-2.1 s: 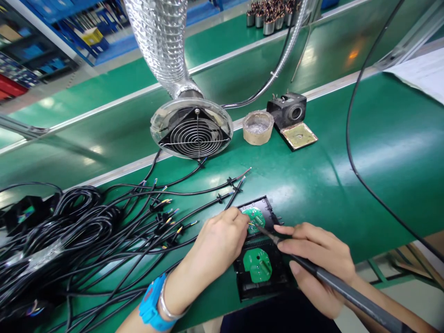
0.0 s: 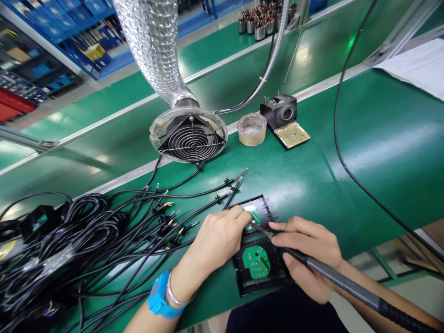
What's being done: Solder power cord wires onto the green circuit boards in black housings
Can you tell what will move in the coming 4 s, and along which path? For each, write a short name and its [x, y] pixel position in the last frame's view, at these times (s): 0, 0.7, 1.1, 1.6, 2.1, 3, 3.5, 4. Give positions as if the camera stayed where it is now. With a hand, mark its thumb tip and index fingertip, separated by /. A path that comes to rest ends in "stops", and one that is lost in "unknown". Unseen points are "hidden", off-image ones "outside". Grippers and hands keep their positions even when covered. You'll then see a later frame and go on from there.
soldering iron: [318, 265] [315, 267] [316, 269] [318, 271] [315, 267] [327, 246] [326, 219] [325, 228]
right hand: [292, 252]/[275, 245] [291, 253]/[274, 245] [290, 258]/[273, 248] [294, 257]/[276, 253] [289, 256]/[272, 250] [298, 237]/[290, 222] [291, 217]/[292, 217] [290, 226]/[289, 226]

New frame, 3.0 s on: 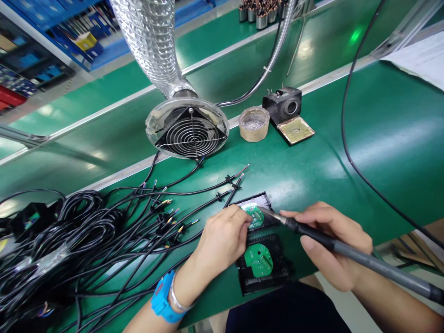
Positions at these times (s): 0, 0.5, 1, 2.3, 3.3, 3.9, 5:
soldering iron: [336, 246] [335, 217] [334, 227] [323, 224] [324, 219] [345, 218] [291, 223]
black power cord: [182, 242] [182, 243] [183, 244] [185, 242] [185, 243] [185, 243] [177, 279]
left hand: [243, 223]/[249, 223] [244, 223]/[250, 221] [246, 226]/[249, 231] [248, 225]/[252, 229] [247, 226]/[252, 229] [247, 225]/[252, 228] [144, 185]/[145, 186]
right hand: [305, 236]/[297, 221] [296, 215]/[298, 216] [296, 225]/[294, 224] [292, 228]/[283, 232] [295, 223]/[287, 230] [319, 213]/[314, 190] [270, 237]/[270, 219]

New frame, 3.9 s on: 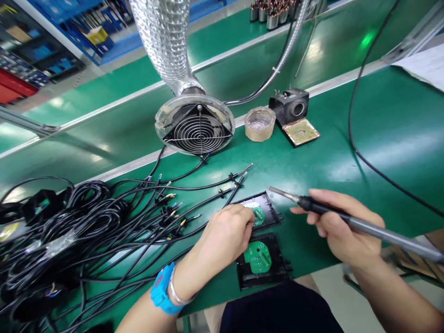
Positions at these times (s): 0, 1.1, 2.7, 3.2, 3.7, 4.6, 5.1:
soldering iron: [343, 218] [290, 222] [282, 219] [304, 252] [301, 266] [302, 275] [304, 264]
black power cord: [186, 236] [178, 263] stops
black power cord: hidden [133, 191] hidden [171, 300] [159, 296] [176, 276] [172, 278]
black housing with green circuit board: [257, 212] [255, 215] [251, 202] stops
black housing with green circuit board: [261, 260] [261, 260] [261, 241] [261, 250] stops
left hand: [247, 222]/[251, 225] [148, 179]/[148, 180] unknown
right hand: [319, 213]/[315, 191] [269, 235]/[270, 218] [269, 219]/[263, 209] [273, 245]/[275, 241] [267, 259]/[272, 256] [270, 269]/[273, 260] unknown

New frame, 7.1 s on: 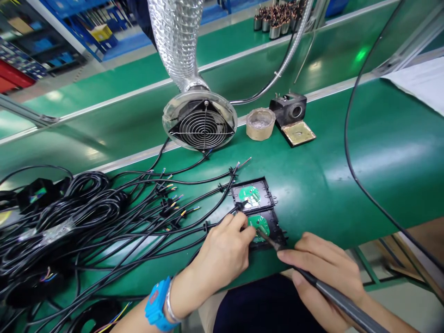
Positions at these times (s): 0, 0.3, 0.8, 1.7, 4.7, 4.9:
soldering iron: [321, 287] [320, 290] [314, 298] [330, 284] [289, 237] [293, 237]
black power cord: [184, 250] [184, 249] [185, 248] [185, 249] [171, 268] [186, 251]
right hand: [301, 268]/[283, 259] [300, 269]/[280, 263] [298, 275]/[279, 271] [309, 274]/[291, 261] [269, 239]/[266, 222] [271, 235]/[267, 220]

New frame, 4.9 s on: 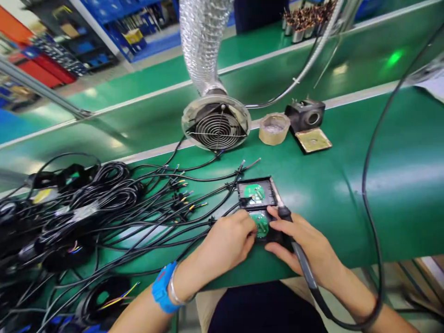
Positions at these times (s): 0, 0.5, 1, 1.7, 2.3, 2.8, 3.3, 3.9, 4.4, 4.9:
soldering iron: [296, 245] [340, 264] [327, 258] [325, 257] [325, 259] [333, 270] [345, 252] [289, 230] [293, 227] [306, 228]
black power cord: [191, 244] [190, 240] [187, 237] [188, 236] [189, 235] [189, 234] [189, 235] [184, 245] [205, 256] [205, 256]
black power cord: [207, 195] [207, 195] [207, 195] [207, 195] [207, 195] [207, 195] [207, 195] [207, 195] [206, 174] [179, 179]
black housing with green circuit board: [261, 226] [261, 226] [261, 226] [261, 226] [261, 226] [261, 226] [261, 226] [260, 226] [265, 238] [265, 238]
left hand: [250, 232]/[252, 235] [252, 231]/[250, 235] [252, 231]/[249, 234] [252, 233]/[250, 234] [251, 230]/[251, 234] [250, 230]/[251, 236] [250, 231]/[251, 235] [247, 233]/[251, 227] [220, 154]/[218, 159] [236, 166]/[235, 164]
right hand: [273, 240]/[271, 225] [314, 255]/[296, 233] [305, 256]/[285, 252] [304, 257]/[286, 253] [304, 256]/[285, 252] [309, 264]/[291, 262] [321, 247]/[306, 232] [275, 221]/[267, 210] [280, 221]/[271, 208] [282, 225]/[280, 206]

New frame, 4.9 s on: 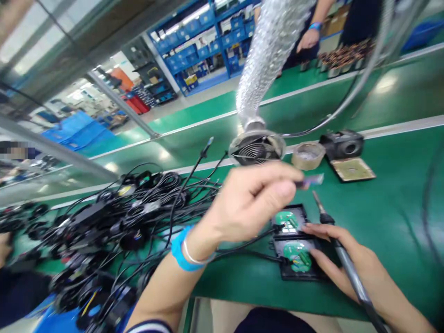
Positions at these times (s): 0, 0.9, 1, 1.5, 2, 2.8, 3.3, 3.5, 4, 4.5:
soldering iron: [343, 257] [350, 223] [347, 225] [322, 242] [333, 240] [331, 240] [329, 241] [328, 243] [331, 246] [339, 250]
black power cord: [243, 190] [268, 218] [267, 220] [263, 236] [245, 212] [247, 228] stops
black power cord: [230, 195] [230, 195] [230, 195] [230, 195] [230, 195] [230, 195] [218, 192] [220, 187] [157, 172] [206, 187]
left hand: [283, 186]/[279, 185] [312, 213]/[304, 219] [310, 217]/[304, 223] [293, 235]/[302, 215] [262, 202]/[268, 195] [209, 176]/[208, 170] [205, 184]/[206, 180] [206, 185]/[205, 183] [123, 129]/[127, 142] [208, 186]/[198, 195]
right hand: [316, 250]/[314, 230] [316, 212]/[326, 197] [314, 214]/[323, 200] [302, 237]/[300, 219] [307, 239]/[309, 224] [307, 239]/[307, 225] [307, 239]/[305, 226] [307, 239]/[305, 227] [309, 240]/[306, 224] [318, 243]/[315, 229]

